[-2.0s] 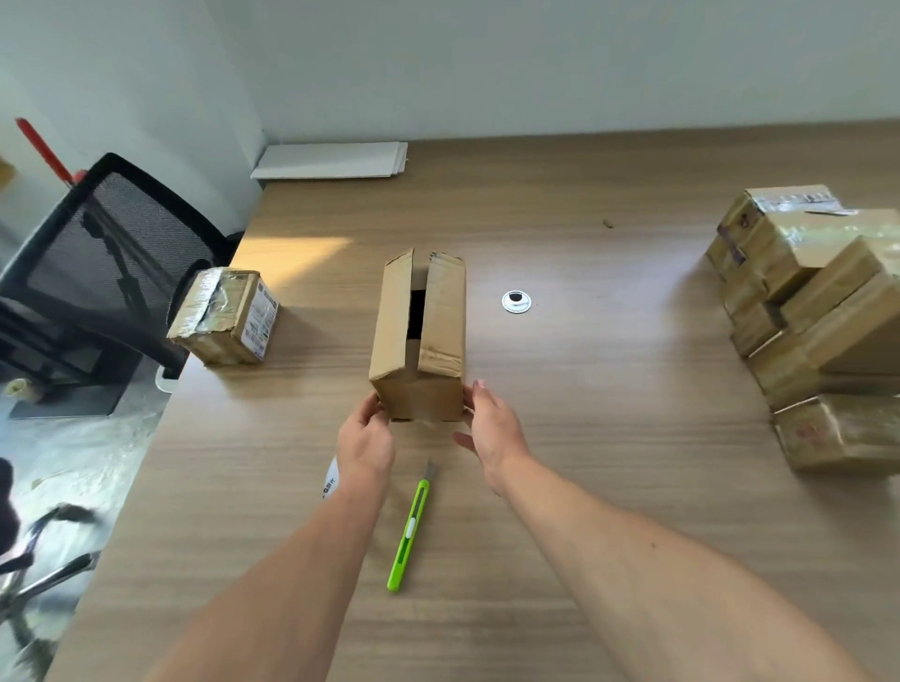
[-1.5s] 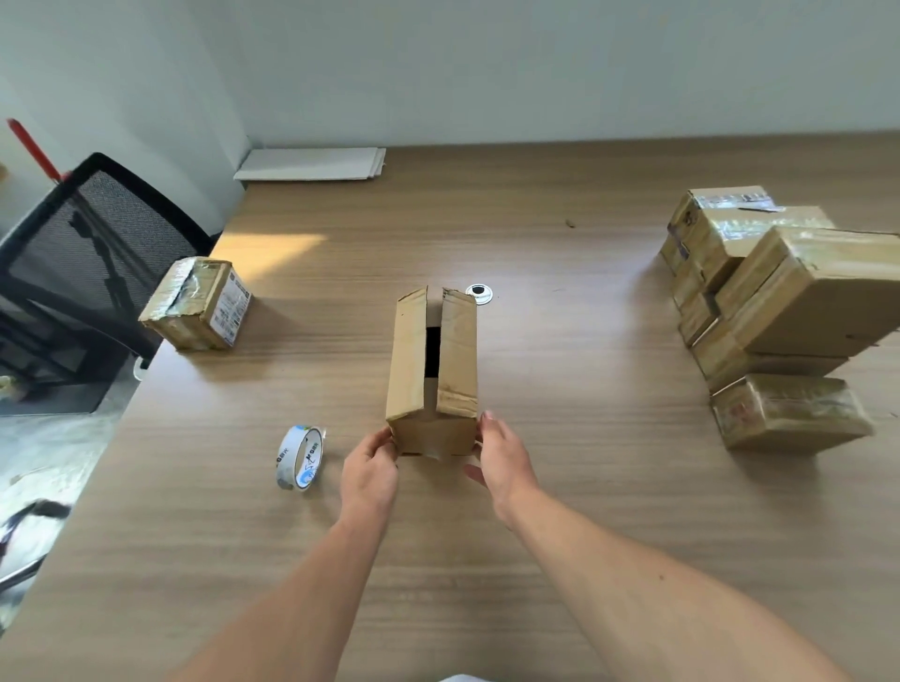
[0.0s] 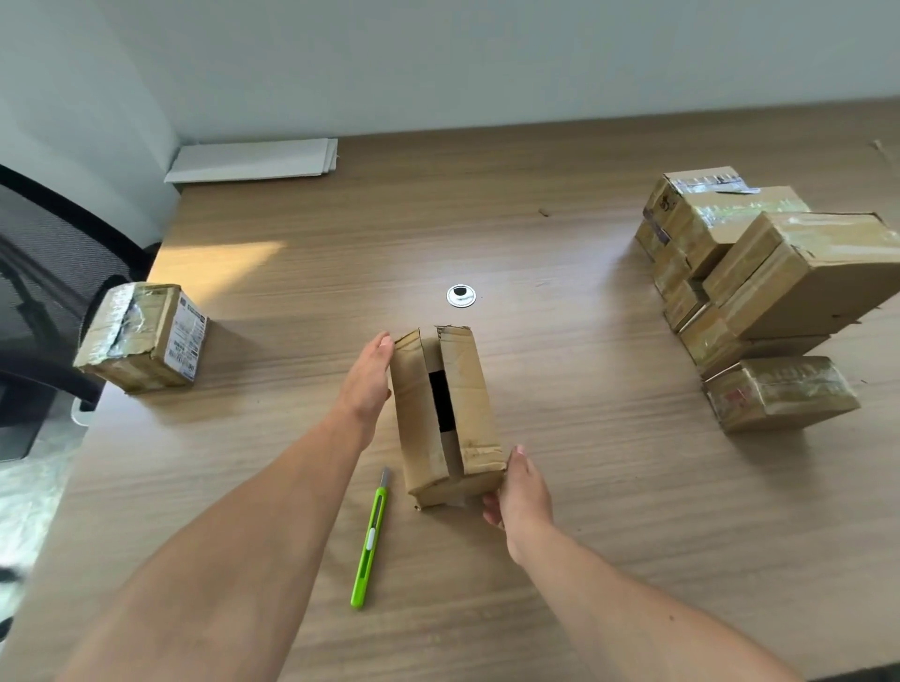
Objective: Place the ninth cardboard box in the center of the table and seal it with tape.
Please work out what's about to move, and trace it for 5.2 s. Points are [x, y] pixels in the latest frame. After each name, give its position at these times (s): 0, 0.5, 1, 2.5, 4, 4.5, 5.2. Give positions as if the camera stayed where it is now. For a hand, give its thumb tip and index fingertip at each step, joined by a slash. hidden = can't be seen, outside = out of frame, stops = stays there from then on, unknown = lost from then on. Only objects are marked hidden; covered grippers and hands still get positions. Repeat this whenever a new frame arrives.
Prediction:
brown cardboard box with top flaps: [446, 418] [463, 431] [481, 448] [487, 463] stops
roll of clear tape: [289, 500] [289, 500] [289, 500] [300, 505] [273, 427] [412, 417] [460, 428]
left hand: [385, 337]/[389, 330] [382, 377]/[396, 379] [403, 426]/[400, 434] [285, 473]/[290, 486] [250, 383]/[231, 422] [418, 367]/[391, 403] [488, 384]/[478, 401]
right hand: [522, 452]/[494, 463] [552, 439]/[523, 445] [572, 408]/[540, 422] [333, 406]/[313, 405] [337, 408]/[335, 417] [516, 381]/[516, 389] [541, 397]/[543, 405]

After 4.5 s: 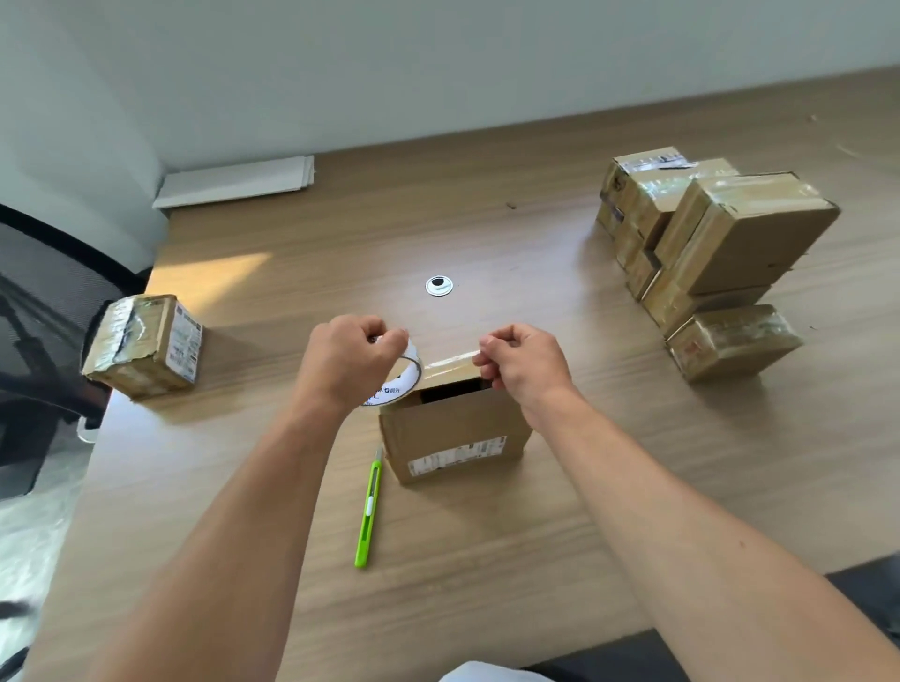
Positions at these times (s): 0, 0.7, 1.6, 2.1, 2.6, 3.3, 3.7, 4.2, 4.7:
roll of clear tape: [394, 374] [440, 389] [446, 388] [448, 388] [451, 390] [453, 378] [448, 377] [439, 382] [420, 383]
left hand: [396, 330]/[373, 360] [462, 347]/[454, 361] [484, 362]/[450, 382] [491, 364]/[461, 382] [481, 351]/[454, 372] [467, 349]/[442, 380] [454, 350]/[435, 365] [461, 363]/[425, 389] [429, 362]/[384, 386]
right hand: [486, 341]/[485, 346] [512, 357]/[513, 362] [527, 355]/[525, 366] [518, 368]/[543, 357] [505, 362]/[510, 366] [486, 357]/[482, 336] [486, 363]/[478, 348] [482, 361]/[480, 346] [474, 367]/[478, 348]

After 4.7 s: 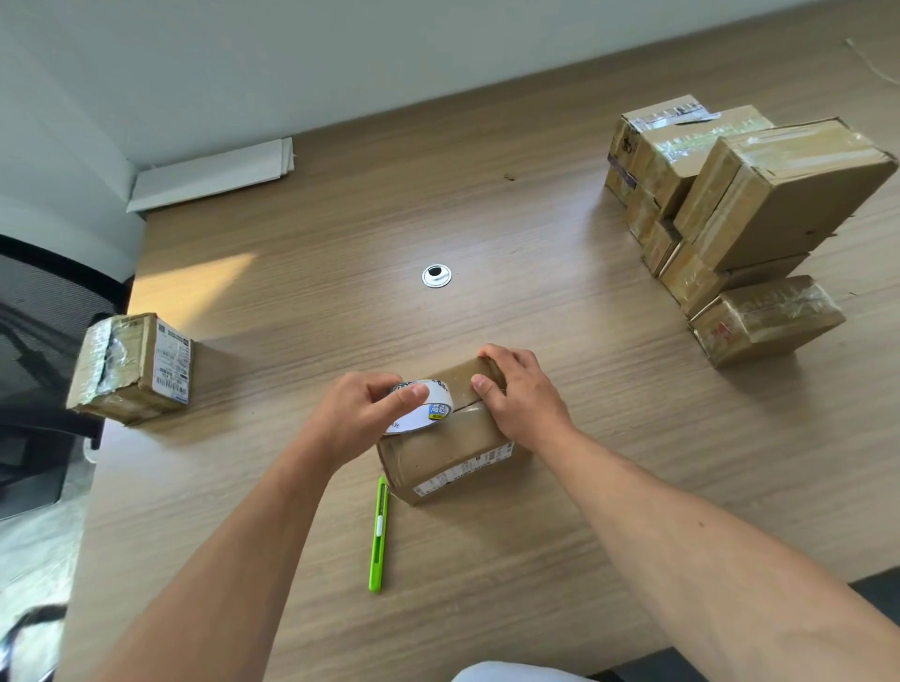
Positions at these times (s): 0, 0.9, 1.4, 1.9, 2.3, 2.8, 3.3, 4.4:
roll of clear tape: [418, 406] [398, 412] [397, 412] [379, 419] [374, 422] [353, 433] [340, 445] [359, 447]
left hand: [425, 388]/[378, 413] [399, 392]/[355, 424] [393, 389]/[363, 424] [376, 393]/[339, 428] [370, 395]/[340, 434] [355, 399]/[314, 435] [346, 418]/[304, 450] [362, 418]/[329, 453]
right hand: [478, 375]/[481, 351] [477, 369]/[475, 351] [465, 386]/[475, 353] [463, 385]/[474, 354] [452, 396]/[474, 354] [456, 390]/[475, 354] [459, 388]/[475, 353] [496, 366]/[492, 344]

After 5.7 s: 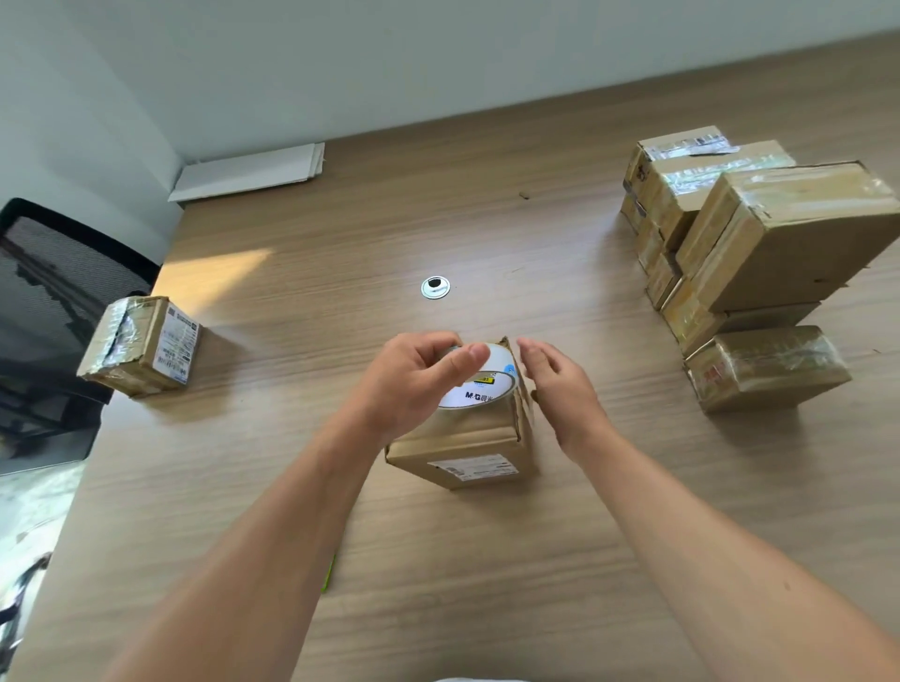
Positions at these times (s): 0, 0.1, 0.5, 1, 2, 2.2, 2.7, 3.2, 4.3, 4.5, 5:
brown cardboard box with top flaps: [468, 429] [471, 428] [453, 443] [459, 443] [447, 445] [446, 444] [446, 437] [444, 440] stops
roll of clear tape: [478, 377] [486, 376] [479, 385] [482, 381] [444, 390] [445, 388] [412, 393] [425, 389] [396, 399] [397, 397] [339, 415]
left hand: [486, 346]/[451, 385] [499, 344]/[455, 380] [484, 352]/[459, 387] [488, 355]/[452, 392] [441, 363]/[416, 400] [434, 357]/[411, 399] [413, 360]/[390, 397] [406, 360]/[397, 397] [379, 359]/[369, 404] [378, 360]/[363, 408] [336, 380]/[318, 420]
right hand: [525, 344]/[510, 344] [508, 345]/[490, 345] [483, 375]/[473, 367] [486, 377]/[469, 362] [474, 370]/[463, 368] [477, 371]/[465, 369] [463, 367]/[479, 347] [456, 377]/[498, 338] [436, 377]/[449, 342] stops

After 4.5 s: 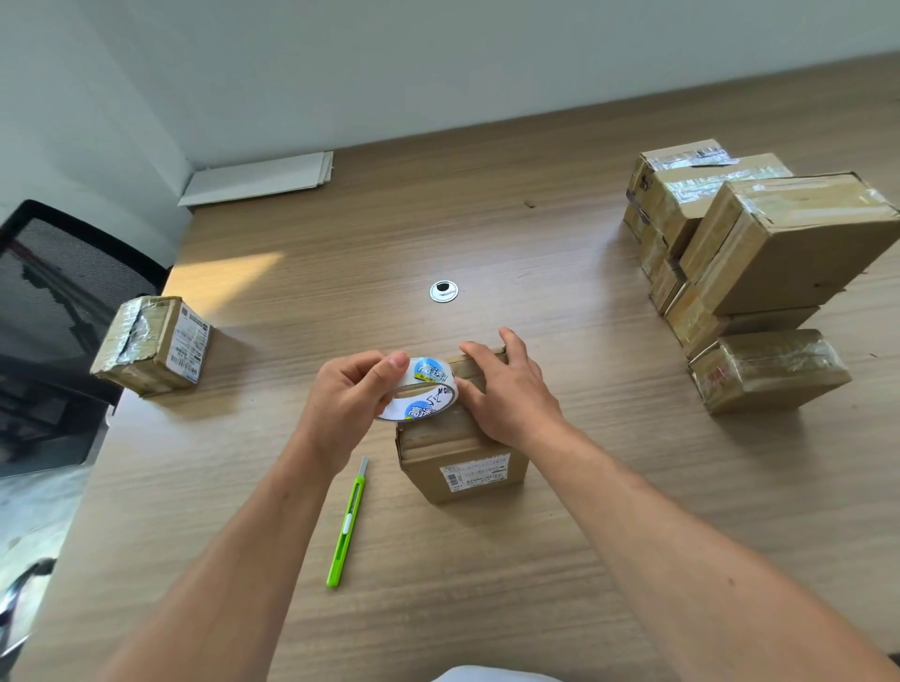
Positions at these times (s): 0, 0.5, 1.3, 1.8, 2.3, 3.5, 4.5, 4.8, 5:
brown cardboard box with top flaps: [461, 433] [462, 429] [469, 427] [469, 429] [471, 439] [479, 457] stops
roll of clear tape: [419, 389] [362, 407] [371, 426] [390, 405] [450, 394] [505, 405] [474, 424] [452, 430] [458, 431]
left hand: [402, 353]/[385, 401] [360, 372]/[340, 412] [365, 397]/[338, 435] [370, 380]/[373, 410] [443, 371]/[442, 396] [509, 374]/[493, 411] [482, 395]/[459, 433] [468, 395]/[444, 434] [480, 400]/[456, 437]
right hand: [451, 376]/[462, 341] [450, 377]/[464, 341] [468, 376]/[469, 345] [509, 373]/[493, 361] [531, 386]/[527, 364] [538, 387]/[530, 413] [508, 399]/[517, 399] [501, 396]/[535, 364] [483, 409]/[534, 364]

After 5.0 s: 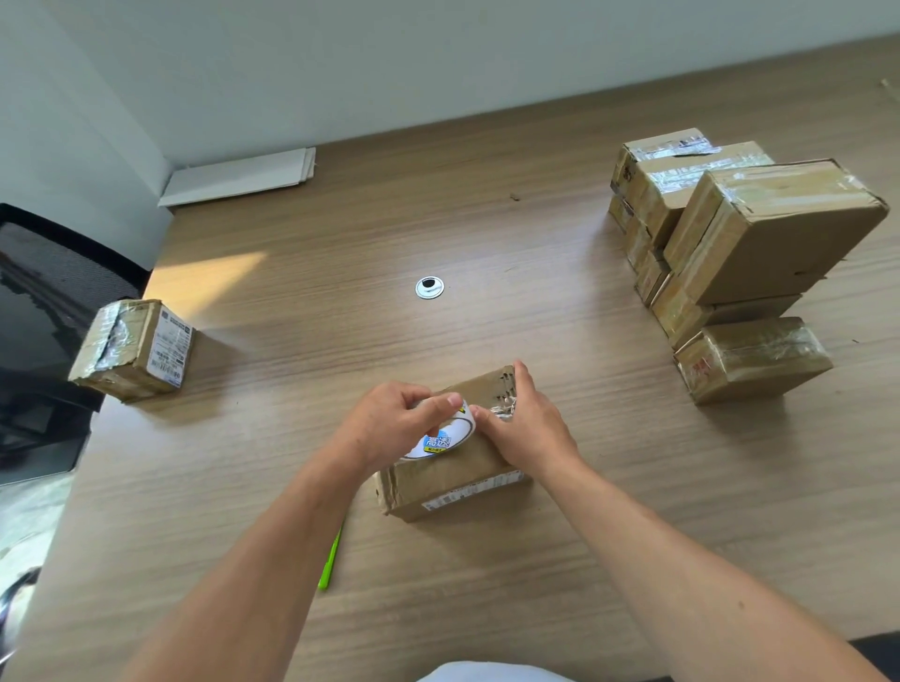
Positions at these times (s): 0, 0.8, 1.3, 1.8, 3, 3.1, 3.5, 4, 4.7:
roll of clear tape: [440, 429] [408, 440] [399, 441] [381, 445] [339, 479] [341, 479] [350, 481] [349, 487] [361, 497]
left hand: [461, 397]/[439, 435] [426, 409]/[404, 444] [407, 409]/[386, 447] [385, 416]/[362, 454] [343, 449]/[307, 481] [344, 449]/[311, 483] [354, 450]/[328, 483] [340, 449]/[343, 477] [356, 469]/[352, 498]
right hand: [468, 406]/[520, 358] [461, 404]/[493, 348] [447, 420]/[491, 354] [434, 418]/[495, 355] [458, 401]/[492, 357] [460, 399]/[492, 357] [423, 432]/[485, 358] [428, 431]/[483, 367] [443, 418]/[483, 370]

